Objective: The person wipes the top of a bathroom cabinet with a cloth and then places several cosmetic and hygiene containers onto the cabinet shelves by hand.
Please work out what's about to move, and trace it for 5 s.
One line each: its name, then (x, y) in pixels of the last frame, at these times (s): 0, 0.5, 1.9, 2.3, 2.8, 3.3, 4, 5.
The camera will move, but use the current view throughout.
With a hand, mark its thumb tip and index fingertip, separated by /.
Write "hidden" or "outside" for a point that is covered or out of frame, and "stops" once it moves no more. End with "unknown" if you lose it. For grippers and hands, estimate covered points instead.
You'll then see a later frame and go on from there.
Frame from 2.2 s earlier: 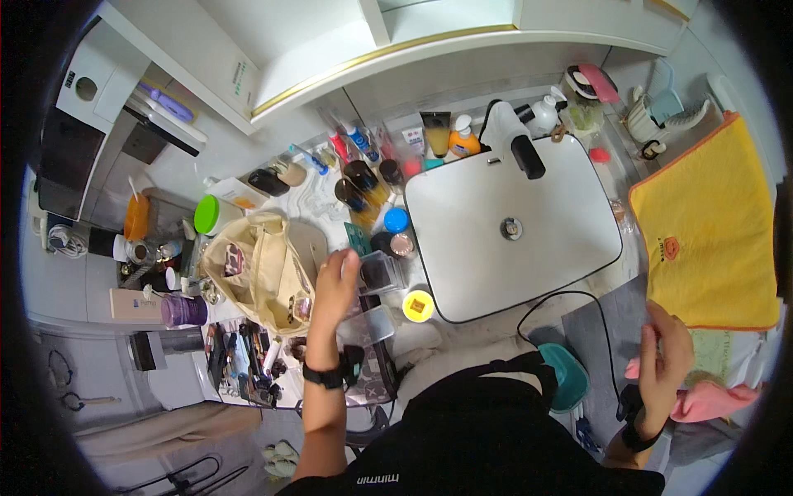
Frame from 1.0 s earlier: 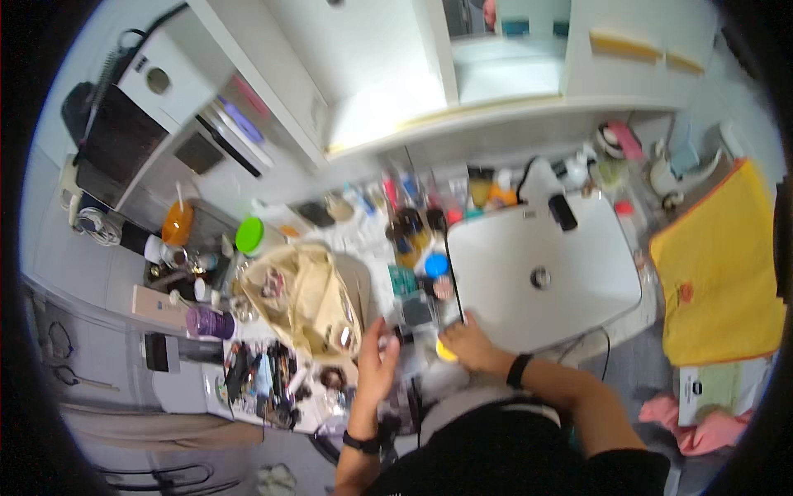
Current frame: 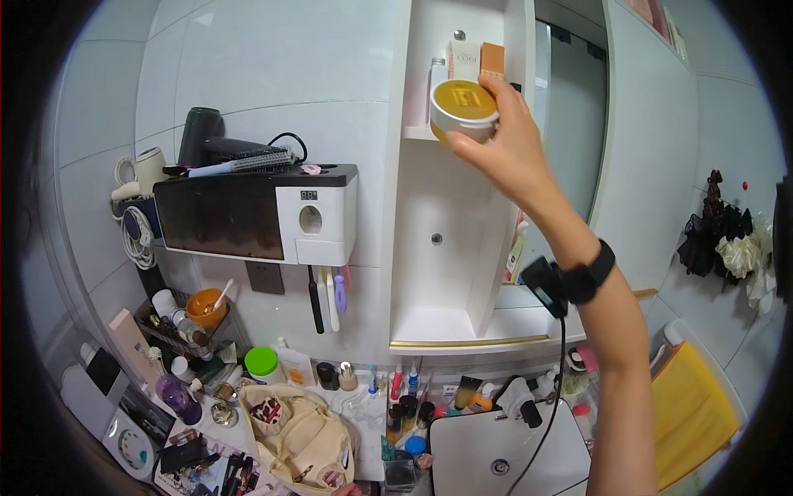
white and gold round jar: (463, 110) (425, 88) (430, 84) (438, 76) (465, 75) (499, 88) (514, 109) (429, 113)
white bottle with magenta label: (437, 71) (437, 71) (437, 71) (437, 71) (437, 71) (430, 72) (444, 81) (404, 68)
left hand: outside/(353, 485) outside/(337, 488) (319, 478)/(300, 454) (375, 284)/(366, 231) (424, 117)/(395, 99) (424, 102)/(389, 84) (415, 98)/(392, 94) (382, 93)/(349, 90)
right hand: (455, 141)/(481, 84) (425, 114)/(429, 73) (432, 74)/(430, 78) (451, 58)/(420, 72) (476, 56)/(431, 71) (488, 74)/(464, 84) (471, 111)/(490, 97) (417, 103)/(420, 103)

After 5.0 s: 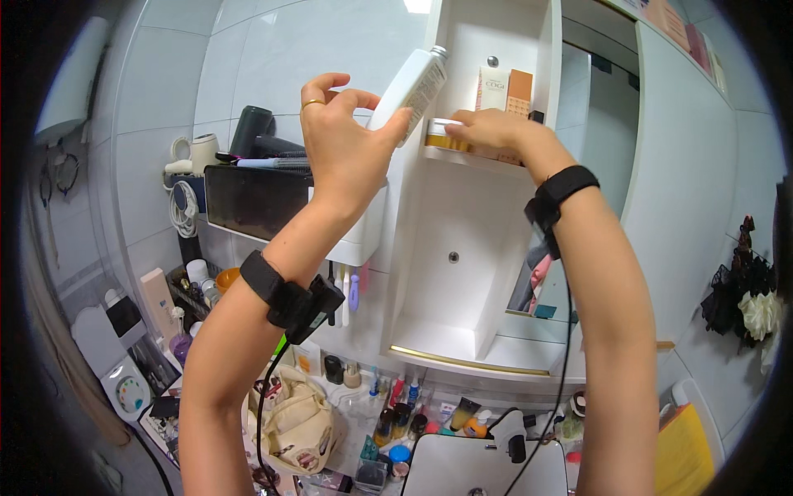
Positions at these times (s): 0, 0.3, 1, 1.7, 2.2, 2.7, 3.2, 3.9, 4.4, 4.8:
white and gold round jar: (447, 135) (447, 134) (450, 136) (450, 136) (467, 138) (458, 135) stops
white bottle with magenta label: (409, 94) (395, 103) (412, 116) (462, 122) (443, 122) (430, 89) (459, 97) (457, 52) (476, 76) (447, 77)
tall cream carton: (492, 92) (492, 92) (490, 109) (489, 128) stops
left hand: (402, 114)/(375, 109) (389, 124)/(363, 118) (402, 137)/(381, 131) (460, 146)/(434, 143) (448, 144)/(420, 142) (428, 136)/(434, 109) (461, 140)/(455, 123) (458, 96)/(466, 77) (444, 107)/(436, 74) (422, 157)/(425, 100)
right hand: (446, 125)/(453, 125) (444, 131)/(460, 129) (489, 75)/(502, 63) (487, 78)/(495, 61) (462, 145)/(457, 118) (509, 79)/(517, 75) (518, 90)/(523, 79) (483, 77)/(478, 65) (480, 67)/(507, 63) (439, 86)/(463, 76)

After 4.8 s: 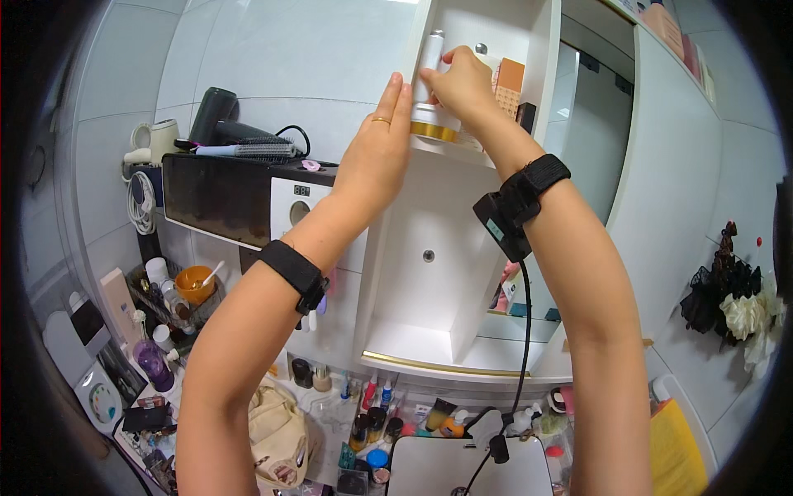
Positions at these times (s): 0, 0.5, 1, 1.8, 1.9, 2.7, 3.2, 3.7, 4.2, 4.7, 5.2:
white bottle with magenta label: (430, 62) (431, 64) (435, 71) (449, 82) (447, 83) (441, 91) (449, 89) (453, 70) (449, 79) (430, 94) (435, 90)
left hand: (398, 147)/(408, 84) (392, 146)/(404, 89) (395, 144)/(407, 90) (402, 156)/(445, 114) (401, 155)/(444, 114) (395, 161)/(436, 117) (406, 163)/(441, 119) (408, 159)/(439, 119) (405, 159)/(441, 118) (395, 161)/(416, 111) (400, 151)/(416, 121)
right hand: (421, 71)/(447, 63) (424, 104)/(430, 108) (432, 64)/(449, 59) (464, 59)/(449, 39) (465, 64)/(452, 46) (452, 72)/(450, 65) (449, 57)/(452, 56) (457, 33)/(454, 30) (455, 75)/(440, 43) (436, 93)/(435, 86) (507, 163)/(513, 144)

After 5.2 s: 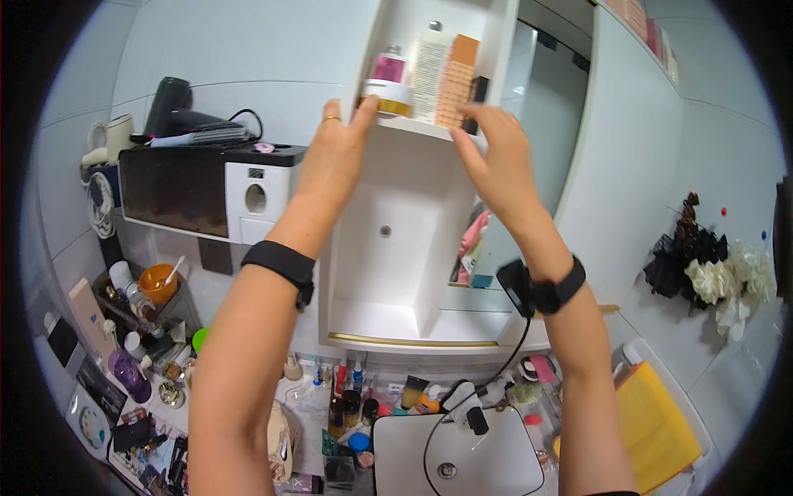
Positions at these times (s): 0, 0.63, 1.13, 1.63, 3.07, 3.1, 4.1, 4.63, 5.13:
flat teal packet: (331, 444) (331, 444) (331, 444) (331, 444) outside outside (386, 56) (386, 70) (374, 68)
left hand: (353, 129)/(369, 98) (353, 154)/(371, 102) (329, 478)/(322, 439) (333, 488)/(345, 454) (346, 493)/(348, 486) (342, 494)/(341, 486) outside/(262, 495) stops
right hand: (462, 136)/(468, 117) (549, 380)/(549, 368) (667, 474)/(673, 461) outside/(651, 491) outside/(399, 493) outside/(402, 490) (374, 54)/(377, 66) (374, 68)/(395, 32) (367, 85)/(380, 36)

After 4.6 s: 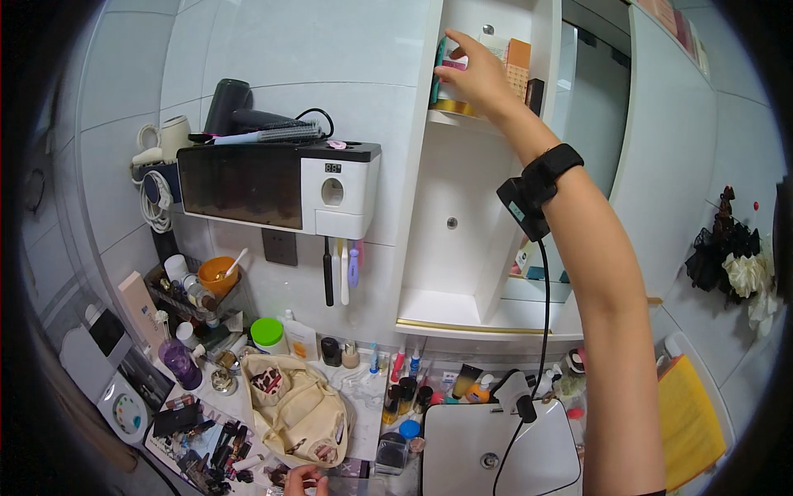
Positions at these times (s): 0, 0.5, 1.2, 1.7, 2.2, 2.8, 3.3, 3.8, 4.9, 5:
flat teal packet: (439, 69) (427, 68) hidden hidden hidden hidden hidden (404, 68) hidden hidden
small teal lidded cup: (445, 398) (445, 398) (445, 398) (445, 398) (445, 398) (445, 398) (445, 398) hidden (511, 379) (517, 379)
left hand: (324, 478)/(315, 469) (326, 480)/(315, 470) outside outside (394, 485)/(384, 447) (392, 474)/(389, 440) (396, 472)/(395, 441) (395, 469)/(390, 443) (401, 471)/(397, 440) (402, 471)/(398, 440)
right hand: (435, 71)/(449, 36) (430, 86)/(437, 40) (518, 460)/(508, 439) (510, 494)/(504, 478) outside/(588, 487) (503, 494)/(500, 483) (448, 399)/(450, 399) (437, 400)/(450, 402) (518, 388)/(495, 364) (532, 382)/(496, 361)

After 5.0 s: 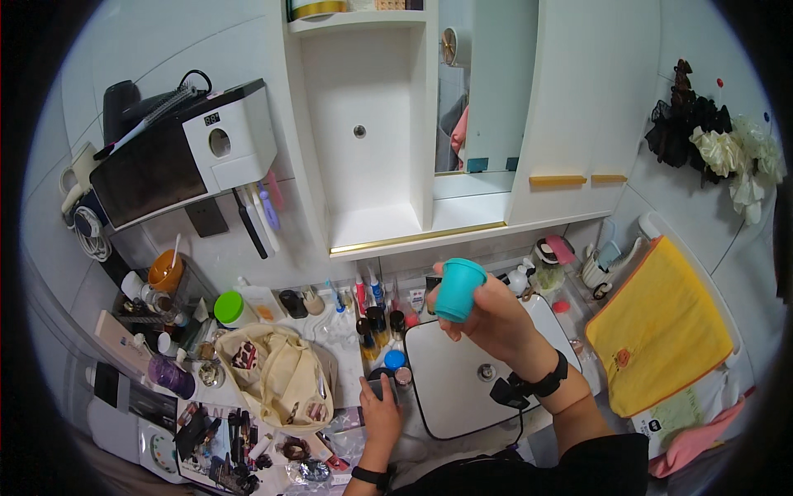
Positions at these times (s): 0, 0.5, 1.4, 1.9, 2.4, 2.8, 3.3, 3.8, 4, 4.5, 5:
small teal lidded cup: (458, 290) (459, 236) (384, 268) (367, 319) (376, 448) (414, 471) (438, 477) (436, 475) (427, 468) (392, 452) outside
left hand: (398, 407)/(383, 377) (400, 406)/(387, 377) (397, 406)/(385, 377) (393, 401)/(344, 373) (401, 464)/(353, 420) (427, 484)/(383, 451) (442, 486)/(405, 458) (444, 491)/(399, 450) (437, 485)/(396, 444) (407, 470)/(363, 438) (341, 452)/(318, 433)
right hand: (482, 290)/(439, 271) (440, 288)/(436, 238) (379, 309)/(385, 234) (390, 364)/(377, 294) (409, 417)/(383, 408) (438, 464)/(425, 433) (453, 465)/(450, 441) (460, 473)/(444, 430) (455, 468)/(437, 425) (411, 448)/(378, 422) outside

